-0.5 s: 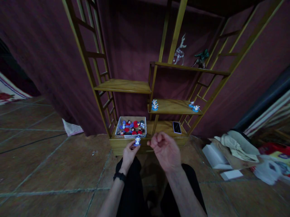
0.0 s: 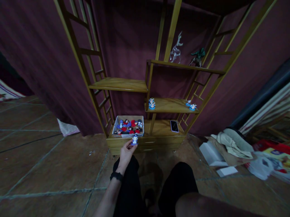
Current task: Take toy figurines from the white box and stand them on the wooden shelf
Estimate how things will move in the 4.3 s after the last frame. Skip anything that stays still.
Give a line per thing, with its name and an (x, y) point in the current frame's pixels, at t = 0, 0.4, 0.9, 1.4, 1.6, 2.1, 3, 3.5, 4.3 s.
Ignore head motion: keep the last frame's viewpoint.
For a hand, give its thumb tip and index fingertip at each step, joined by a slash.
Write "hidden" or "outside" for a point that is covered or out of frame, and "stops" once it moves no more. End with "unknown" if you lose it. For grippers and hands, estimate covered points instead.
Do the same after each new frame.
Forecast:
small purple and white figurine: (135, 140) (135, 140) (135, 141) (136, 141) (136, 142) (135, 142) (134, 141) (136, 141) (144, 140)
left hand: (137, 145)/(133, 140) (136, 145)/(133, 140) (136, 147)/(134, 141) (136, 148)/(135, 142) (136, 148)/(135, 142) (137, 146)/(134, 141) (136, 145)/(134, 142) (138, 146)/(136, 141) (143, 147)/(143, 144)

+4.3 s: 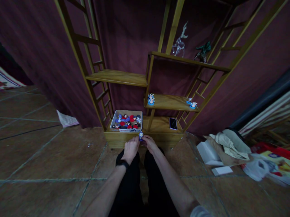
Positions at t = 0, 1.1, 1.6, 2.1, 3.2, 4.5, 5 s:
left hand: (140, 143)/(140, 140) (139, 144)/(139, 143) (140, 144)/(139, 144) (141, 146)/(146, 141) (142, 141)/(140, 138) (142, 139)/(142, 134) (141, 136)/(143, 137)
right hand: (142, 138)/(142, 138) (142, 141)/(142, 141) (143, 141)/(144, 141) (145, 141)/(145, 140) (144, 141)/(143, 139) (146, 137)/(145, 134) (148, 136)/(147, 133)

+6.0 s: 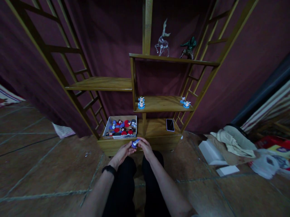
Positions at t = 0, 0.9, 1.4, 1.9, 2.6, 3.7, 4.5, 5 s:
small purple and white figurine: (135, 143) (137, 143) (137, 142) (136, 143) (136, 143) (136, 159) (130, 164) (128, 154)
left hand: (133, 143)/(136, 145) (135, 146)/(136, 142) (135, 146)/(136, 143) (134, 146)/(134, 142) (134, 146)/(134, 143) (138, 165)/(137, 159) (133, 169)/(131, 164) (130, 159)/(130, 156)
right hand: (140, 141)/(138, 139) (139, 143)/(138, 140) (138, 143)/(138, 139) (138, 144)/(138, 139) (138, 144)/(137, 141) (137, 160)/(139, 159) (132, 167)/(132, 164) (132, 158)/(131, 155)

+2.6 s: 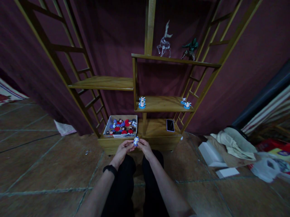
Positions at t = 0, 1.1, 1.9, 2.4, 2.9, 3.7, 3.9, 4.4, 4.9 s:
small purple and white figurine: (136, 142) (135, 158) (129, 162) (128, 152) (130, 151) (143, 147) (144, 146) (146, 141) (146, 142)
left hand: (134, 145)/(134, 142) (137, 164)/(136, 158) (132, 168)/(130, 163) (130, 157)/(129, 154) (131, 157)/(130, 152) (141, 152)/(142, 149) (142, 152)/(142, 149) (143, 146)/(143, 142) (142, 147)/(144, 144)
right hand: (138, 143)/(137, 140) (136, 159)/(138, 158) (131, 165)/(132, 163) (131, 157)/(131, 153) (133, 155)/(131, 152) (146, 151)/(145, 149) (147, 150)/(146, 148) (148, 143)/(147, 141) (148, 144)/(147, 144)

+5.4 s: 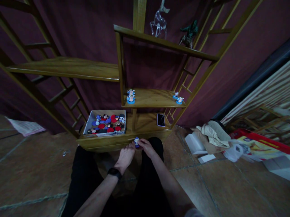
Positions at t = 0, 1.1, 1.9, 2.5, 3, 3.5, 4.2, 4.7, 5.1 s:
small purple and white figurine: (137, 142) (140, 138) (140, 131) (141, 132) (142, 133) (132, 136) (116, 133) (115, 126) (115, 127)
left hand: (132, 149)/(135, 144) (136, 145)/(138, 141) (139, 136)/(141, 133) (141, 137)/(142, 134) (141, 138)/(142, 135) (134, 142)/(132, 137) (119, 138)/(116, 135) (117, 131)/(115, 129) (117, 131)/(114, 129)
right hand: (139, 143)/(138, 143) (141, 142)/(140, 138) (142, 133)/(141, 131) (143, 136)/(143, 133) (143, 138)/(144, 134) (134, 140)/(134, 134) (119, 137)/(118, 132) (118, 130)/(116, 127) (115, 128)/(114, 129)

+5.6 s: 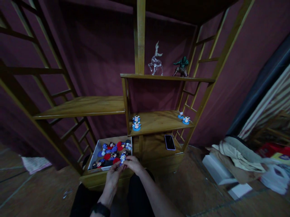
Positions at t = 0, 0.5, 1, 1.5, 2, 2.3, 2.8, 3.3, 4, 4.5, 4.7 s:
small purple and white figurine: (123, 158) (126, 161) (120, 168) (123, 172) (121, 167) (122, 166) (122, 164) (116, 165) (102, 173) (101, 172) (99, 173)
left hand: (125, 165)/(122, 162) (128, 166)/(125, 163) (124, 175)/(121, 171) (126, 179)/(124, 174) (123, 175)/(122, 170) (124, 173)/(122, 168) (122, 173)/(122, 167) (116, 173)/(116, 167) (101, 183)/(103, 174) (101, 180)/(101, 172) (99, 182)/(100, 174)
right hand: (123, 162)/(122, 164) (126, 163)/(126, 165) (120, 172)/(121, 174) (123, 173)/(123, 175) (121, 170)/(120, 170) (122, 168)/(121, 168) (123, 168)/(122, 166) unknown

